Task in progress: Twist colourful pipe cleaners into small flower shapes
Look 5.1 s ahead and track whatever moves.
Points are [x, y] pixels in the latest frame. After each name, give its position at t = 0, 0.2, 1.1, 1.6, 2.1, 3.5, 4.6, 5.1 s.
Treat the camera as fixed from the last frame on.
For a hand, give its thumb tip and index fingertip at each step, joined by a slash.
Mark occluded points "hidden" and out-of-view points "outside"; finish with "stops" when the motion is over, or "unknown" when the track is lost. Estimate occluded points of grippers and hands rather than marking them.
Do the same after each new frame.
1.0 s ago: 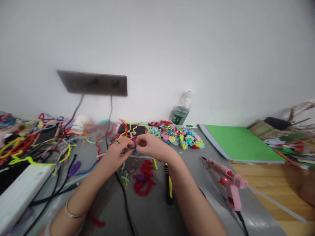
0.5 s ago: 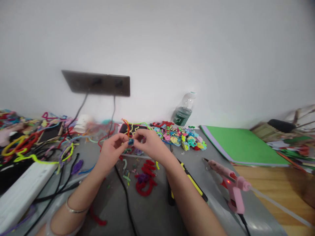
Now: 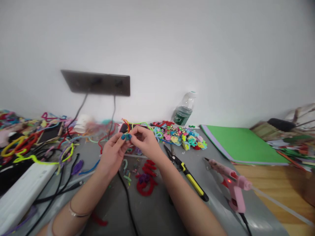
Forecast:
teal pipe cleaner flower: [127, 137] [128, 135] [133, 138] [133, 141] stops
left hand: [127, 137]/[124, 135] [126, 135]/[123, 132] [133, 140]/[132, 138] [132, 143]/[130, 144] [131, 142]/[127, 141] [130, 140]/[127, 141] [133, 142]/[130, 139] [126, 144]/[129, 144]
right hand: [130, 137]/[129, 138] [131, 134]/[129, 133] [134, 135]/[133, 132] [134, 137]/[132, 134] [135, 135]/[134, 134] [132, 138]/[131, 139] [133, 137]/[133, 138] [135, 140]/[132, 141]

